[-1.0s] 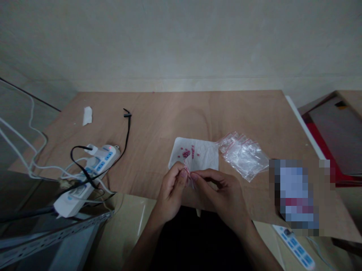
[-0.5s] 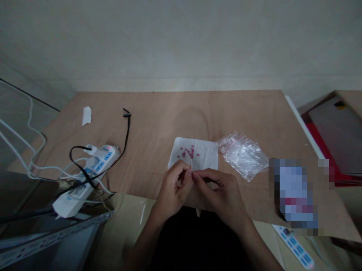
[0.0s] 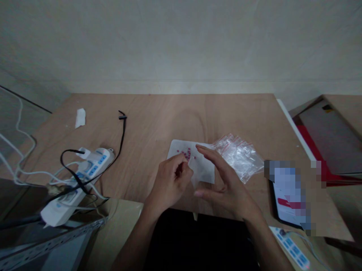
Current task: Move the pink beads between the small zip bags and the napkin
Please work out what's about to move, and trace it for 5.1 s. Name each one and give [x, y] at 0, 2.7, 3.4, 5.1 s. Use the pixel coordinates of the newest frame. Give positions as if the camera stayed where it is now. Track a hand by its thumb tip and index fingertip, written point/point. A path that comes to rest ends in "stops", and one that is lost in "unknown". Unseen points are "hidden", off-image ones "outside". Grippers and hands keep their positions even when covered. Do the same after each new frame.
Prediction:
small clear zip bag: [188, 167] [184, 148] [256, 147] hidden
left hand: [186, 166]/[182, 175] [190, 150]/[192, 144] [191, 146]/[189, 151] unknown
right hand: [192, 186]/[194, 154] [201, 147]/[188, 143] [244, 146]/[258, 138] [231, 160]/[238, 148]

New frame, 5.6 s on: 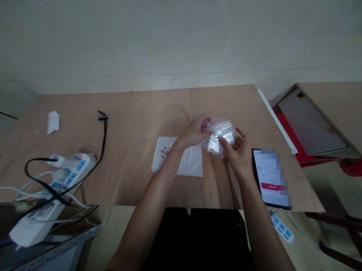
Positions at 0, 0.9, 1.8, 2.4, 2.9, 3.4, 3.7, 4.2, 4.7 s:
stack of clear zip bags: [219, 136] [112, 162] [116, 160] stops
small clear zip bag: hidden hidden [169, 194] [174, 191] [149, 192] [151, 183] [156, 178] stops
left hand: [211, 133]/[210, 127] [106, 158]/[105, 157] [176, 167]/[178, 175] [182, 195]/[180, 176] [167, 189]/[157, 185] [168, 180]/[161, 175] [172, 177]/[167, 168] [171, 175]/[164, 173] [178, 180]/[164, 167]
right hand: [220, 138]/[235, 128] [117, 160]/[114, 145] [180, 188]/[176, 188] [172, 191]/[170, 186] [180, 153]/[176, 156] [174, 156]/[172, 159] [161, 177]/[156, 180] [175, 153]/[175, 155] [162, 185]/[164, 185]

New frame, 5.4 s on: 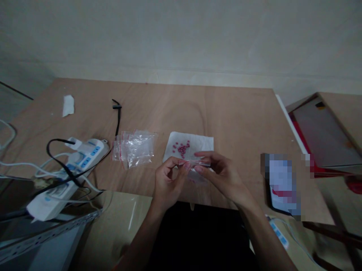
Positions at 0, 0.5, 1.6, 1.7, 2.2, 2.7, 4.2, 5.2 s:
small clear zip bag: [196, 170] [197, 175] [228, 152] [231, 151] stops
small clear zip bag: hidden hidden hidden [133, 159] [158, 160] [173, 184] [165, 169] [172, 162]
left hand: [190, 164]/[188, 166] [194, 171]/[195, 171] [124, 162]/[119, 164] [122, 162]/[116, 163] [157, 164]/[161, 159] [175, 185]/[177, 182] [174, 169]/[169, 164] [188, 170]/[175, 157]
right hand: [195, 166]/[196, 156] [194, 173]/[194, 173] [242, 139]/[244, 138] [246, 138]/[252, 134] [164, 155]/[160, 156] [179, 177]/[179, 175] [189, 151]/[183, 151] [176, 170]/[172, 172]

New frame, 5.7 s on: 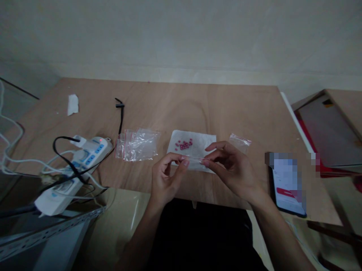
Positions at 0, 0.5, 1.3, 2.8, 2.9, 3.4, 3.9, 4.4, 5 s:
small clear zip bag: [194, 163] [197, 165] [240, 145] stops
small clear zip bag: hidden hidden hidden [180, 185] [182, 179] [170, 165] [165, 170] [166, 168] [169, 160]
left hand: [187, 160]/[186, 162] [200, 161]/[199, 163] [133, 153]/[123, 153] [186, 173]/[183, 171] [185, 172]/[181, 169] [183, 165]/[179, 157] [176, 171]/[172, 162] [177, 169]/[174, 161] [183, 161]/[175, 154]
right hand: [201, 160]/[205, 152] [202, 161]/[201, 149] [251, 141]/[252, 143] [186, 182]/[186, 181] [187, 178]/[186, 182] [190, 151]/[186, 148] [191, 142]/[187, 144] [193, 141]/[188, 143] [190, 143]/[185, 142]

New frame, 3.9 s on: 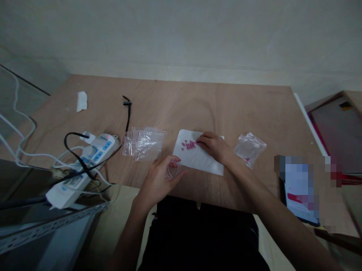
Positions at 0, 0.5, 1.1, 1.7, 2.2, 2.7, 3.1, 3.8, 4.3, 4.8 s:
small clear zip bag: [173, 169] [174, 168] [179, 160] [194, 158] [212, 164] [209, 172] [216, 178] [251, 147] [256, 147] [256, 147]
small clear zip bag: hidden hidden hidden hidden hidden hidden hidden hidden [151, 154] [191, 168]
left hand: [183, 171]/[180, 162] [185, 169]/[182, 161] [191, 161]/[183, 154] [209, 169]/[194, 151] [201, 158]/[200, 162] [210, 168]/[209, 169] [207, 170]/[210, 174] [141, 154]/[133, 156] [148, 154]/[148, 153] [185, 160]/[185, 155]
right hand: [198, 142]/[194, 144] [200, 141]/[195, 143] [199, 143]/[193, 142] [198, 165]/[197, 166] [216, 161]/[221, 138] [207, 168]/[206, 170] [220, 173]/[210, 173] [265, 133]/[263, 136] [224, 142]/[218, 137] [195, 165]/[196, 162]

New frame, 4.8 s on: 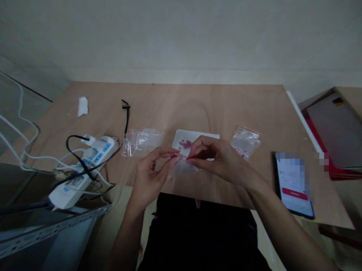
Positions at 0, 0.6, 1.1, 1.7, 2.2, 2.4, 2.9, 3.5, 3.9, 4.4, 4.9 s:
small clear zip bag: [184, 164] [186, 174] [173, 168] [182, 164] [186, 162] [194, 163] [198, 175] [202, 167] [199, 171] [199, 167] [218, 156]
left hand: [179, 157]/[179, 153] [198, 185]/[189, 156] [184, 171]/[177, 160] [195, 170]/[183, 157] [204, 179]/[186, 153] [192, 161]/[191, 159] [197, 165]/[198, 169] [199, 166]/[199, 167] [199, 165]/[199, 168] [189, 161]/[196, 171] [144, 145]/[132, 142]
right hand: [188, 161]/[189, 158] [183, 173]/[182, 166] [191, 145]/[188, 147] [191, 148]/[187, 148] [192, 168]/[193, 172] [200, 162]/[199, 154] [201, 166]/[208, 155] [204, 164]/[212, 154] [203, 165]/[208, 151] [212, 157]/[215, 150] unknown

